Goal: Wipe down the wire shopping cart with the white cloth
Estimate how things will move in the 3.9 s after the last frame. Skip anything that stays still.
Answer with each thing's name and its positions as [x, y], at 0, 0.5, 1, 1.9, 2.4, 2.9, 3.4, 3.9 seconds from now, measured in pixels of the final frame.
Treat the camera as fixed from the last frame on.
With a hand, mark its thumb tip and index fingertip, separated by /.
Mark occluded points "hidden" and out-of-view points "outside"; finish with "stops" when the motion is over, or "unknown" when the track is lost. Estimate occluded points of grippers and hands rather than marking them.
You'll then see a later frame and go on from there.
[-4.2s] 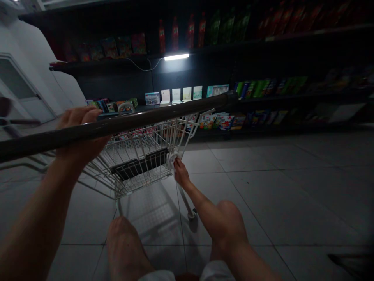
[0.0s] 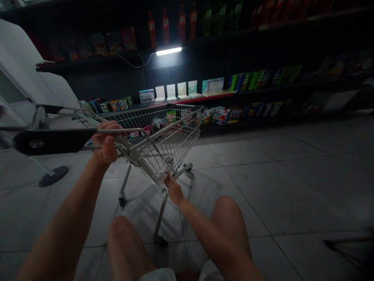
wire shopping cart: [146, 144] [144, 148] [142, 145] [144, 146] [140, 149] [139, 152] stops
white cloth: [164, 179] [141, 128] [123, 126] [132, 137] [127, 160] [135, 164] [142, 168] [139, 142]
left hand: [110, 137]/[124, 140] [101, 150]/[117, 127] [94, 159]/[112, 122] [97, 151]/[72, 158] [129, 132]/[118, 138] [124, 146]/[115, 149] stops
right hand: [169, 187]/[161, 180] [155, 140]/[143, 126] [128, 140]/[124, 127] [132, 145]/[133, 137] [130, 167]/[126, 168] unknown

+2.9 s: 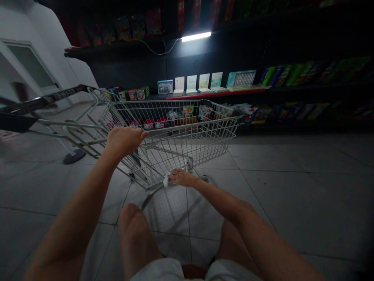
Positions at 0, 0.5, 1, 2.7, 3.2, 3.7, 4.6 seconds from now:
white cloth: [153, 154] [158, 159] [160, 132] hidden [194, 156] [188, 150] [173, 134]
left hand: [147, 134]/[137, 137] [147, 135]/[136, 137] [147, 134]/[137, 137] [175, 129]/[165, 132] [176, 131]/[164, 135] [170, 135]/[157, 139] [146, 142]/[135, 144]

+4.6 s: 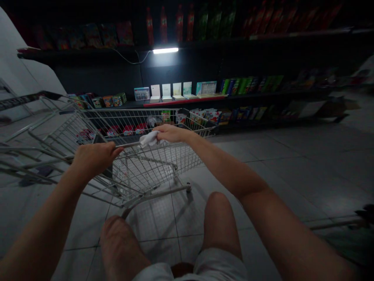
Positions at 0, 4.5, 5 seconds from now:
white cloth: [149, 139] hidden [162, 167]
left hand: [123, 149]/[112, 152] [142, 155]/[130, 154] [141, 155]/[128, 156]

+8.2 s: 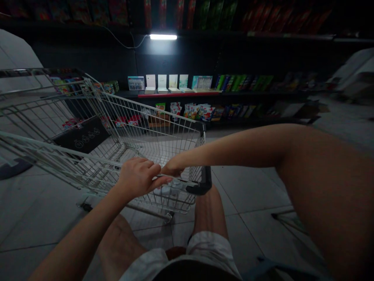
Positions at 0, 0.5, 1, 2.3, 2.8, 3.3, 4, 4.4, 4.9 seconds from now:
wire shopping cart: [120, 152] [121, 151] [116, 146] [131, 140] [129, 141] [126, 140] stops
white cloth: hidden [162, 185] [142, 169] hidden [169, 151] [177, 142] [171, 154] [172, 150] [166, 158]
left hand: [169, 178]/[151, 176] [150, 177]/[133, 177] [138, 186]/[125, 177] [152, 181]/[144, 182] [152, 172]/[145, 172] [151, 169]/[145, 169] [151, 166]/[145, 165] stops

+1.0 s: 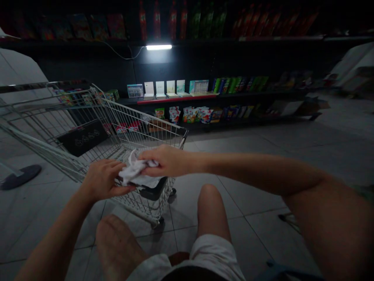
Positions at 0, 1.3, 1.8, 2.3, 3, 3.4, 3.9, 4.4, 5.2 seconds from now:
wire shopping cart: [114, 150] [128, 143] [126, 145] [123, 144] stops
white cloth: [138, 170] hidden [167, 153] [174, 144] [169, 157] [171, 152] [164, 161] [168, 155] [168, 158]
left hand: [135, 187]/[123, 179] [149, 182]/[141, 183] [149, 174]/[143, 174] [148, 171]/[142, 171] [148, 168]/[142, 167] stops

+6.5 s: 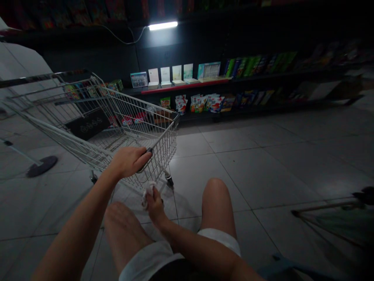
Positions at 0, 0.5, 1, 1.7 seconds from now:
white cloth: [148, 194] [151, 166] [182, 147] [146, 159]
left hand: [151, 154]/[142, 161] [123, 139]/[139, 128] [122, 140]/[140, 129] [127, 145]/[141, 131]
right hand: [148, 193]/[147, 187] [148, 178]/[148, 160] [179, 157]/[180, 147] [155, 163]/[146, 153]

